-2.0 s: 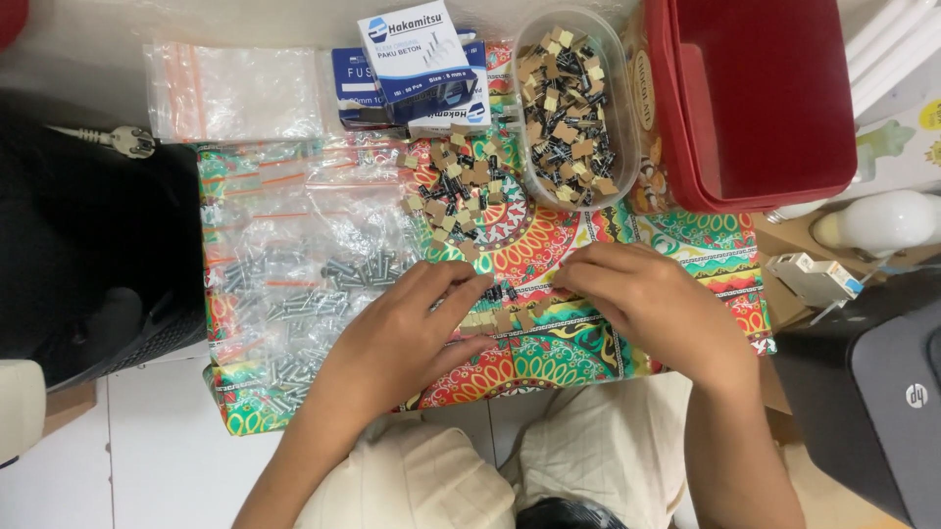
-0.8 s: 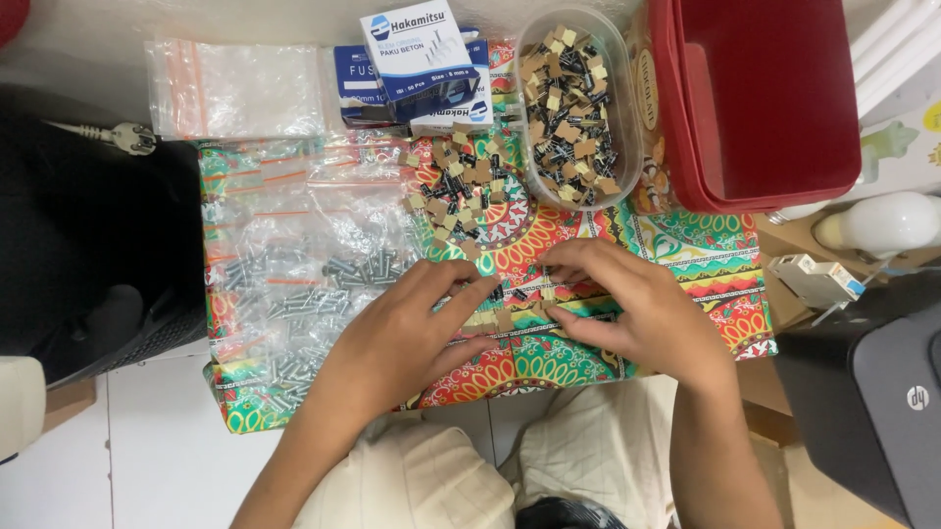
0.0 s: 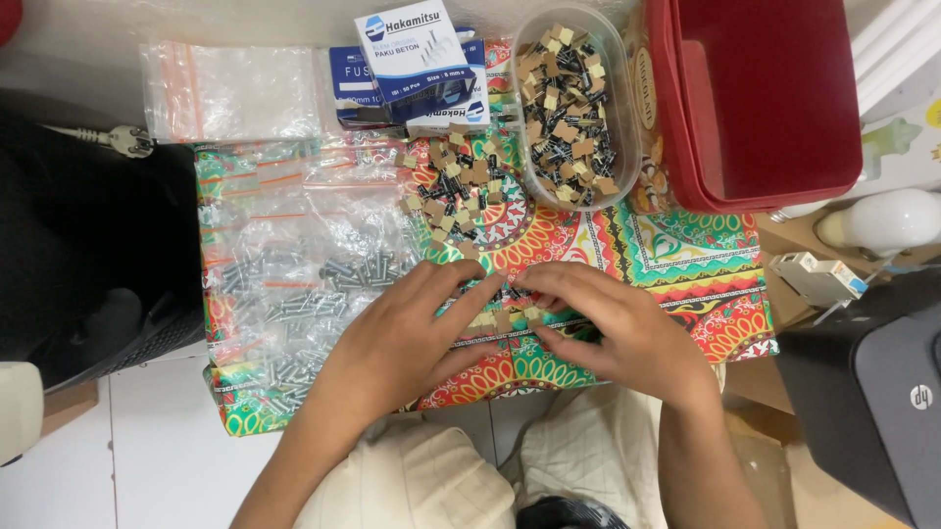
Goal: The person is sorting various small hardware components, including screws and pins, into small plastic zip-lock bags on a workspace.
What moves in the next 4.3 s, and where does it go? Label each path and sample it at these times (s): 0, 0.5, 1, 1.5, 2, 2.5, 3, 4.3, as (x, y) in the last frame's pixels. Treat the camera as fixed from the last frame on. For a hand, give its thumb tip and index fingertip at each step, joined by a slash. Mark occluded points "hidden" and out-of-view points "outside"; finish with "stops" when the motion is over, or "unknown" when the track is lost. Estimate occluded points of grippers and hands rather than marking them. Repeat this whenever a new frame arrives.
black capacitor with cardboard tab: (528, 303) (542, 291) (545, 291) (536, 292) (529, 298) (533, 298) (526, 303) (520, 307)
left hand: (497, 347)/(497, 281) (500, 349)/(507, 297) (499, 349)/(509, 287) (496, 345)/(502, 298) (501, 345)/(506, 292) (496, 346)/(509, 290) (501, 349)/(498, 277) (458, 276)/(453, 251)
right hand: (539, 333)/(523, 282) (554, 318)/(534, 277) (553, 322)/(537, 294) (542, 330)/(533, 304) (532, 339)/(524, 313) (542, 323)/(523, 280) (539, 340)/(518, 276) (512, 271)/(514, 255)

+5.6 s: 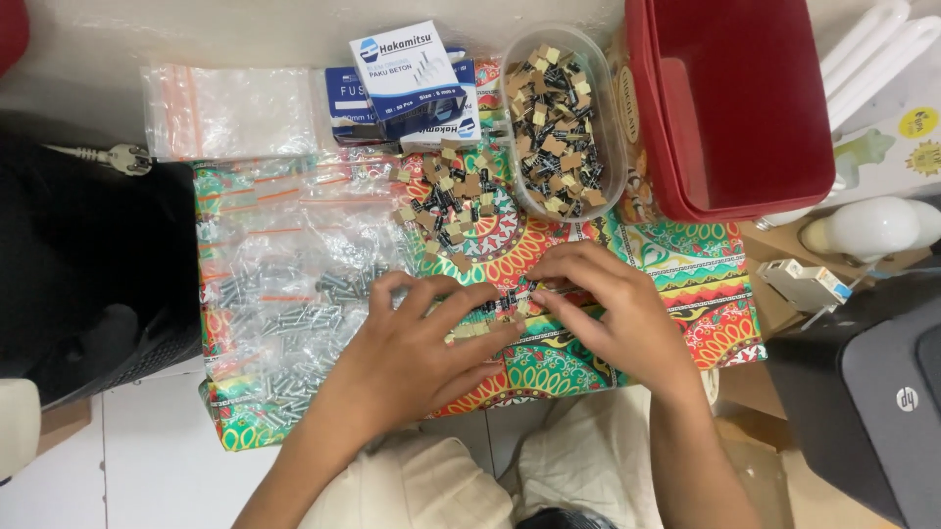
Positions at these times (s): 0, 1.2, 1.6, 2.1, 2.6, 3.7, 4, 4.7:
black capacitor with cardboard tab: hidden (457, 258) (464, 261) (503, 253) (555, 300) (536, 314) stops
left hand: (498, 362)/(515, 332) (442, 286)/(438, 273) (437, 285)/(444, 282) (438, 288)/(439, 275) (487, 340)/(468, 291) (488, 346)/(472, 303) stops
right hand: (538, 295)/(532, 281) (547, 290)/(531, 280) (456, 276)/(474, 254) (517, 272)/(513, 264) (557, 321)/(557, 316) (539, 351)/(527, 294) (534, 347)/(522, 291) (535, 333)/(526, 287)

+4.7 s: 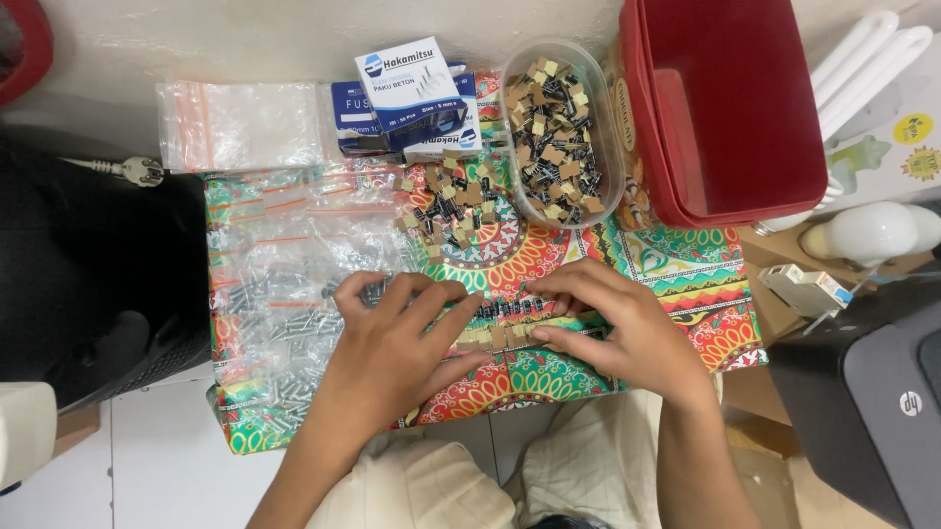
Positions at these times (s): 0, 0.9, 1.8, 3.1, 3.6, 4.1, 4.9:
black capacitor with cardboard tab: hidden (474, 247) (577, 303) (551, 316) (545, 316) hidden hidden
left hand: (490, 351)/(477, 304) (484, 335)/(458, 310) (479, 326)/(461, 307) (491, 353)/(472, 308) (491, 351)/(475, 305) (488, 350)/(473, 308) (469, 317)/(445, 274)
right hand: (539, 335)/(529, 290) (483, 247)/(488, 251) (583, 312)/(590, 314) (552, 333)/(561, 320) (536, 338)/(536, 307) (510, 306)/(514, 295) (480, 266)/(488, 254)

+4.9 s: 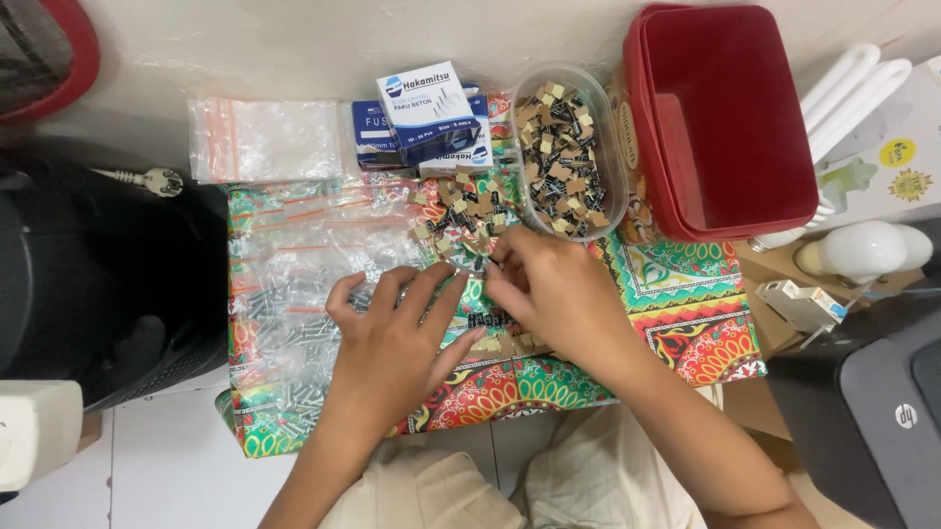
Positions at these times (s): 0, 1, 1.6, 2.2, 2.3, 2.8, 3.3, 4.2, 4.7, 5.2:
black capacitor with cardboard tab: (484, 260) (582, 305) (574, 315) (567, 317) (567, 316) (567, 313) hidden hidden hidden hidden
left hand: (480, 324)/(458, 282) (475, 316)/(471, 288) (507, 348)/(476, 299) (502, 350)/(481, 313) (500, 349)/(481, 312) (503, 351)/(482, 312) (504, 354)/(483, 312) (506, 343)/(478, 313) (494, 341)/(473, 305) (486, 338)/(471, 302)
right hand: (491, 275)/(498, 264) (585, 309)/(580, 314) (585, 341)/(569, 300) (576, 342)/(563, 299) (572, 343)/(561, 297) (551, 324)/(542, 300) (529, 325)/(522, 303) (497, 326)/(493, 307) (501, 319)/(487, 290) (489, 323)/(485, 301)

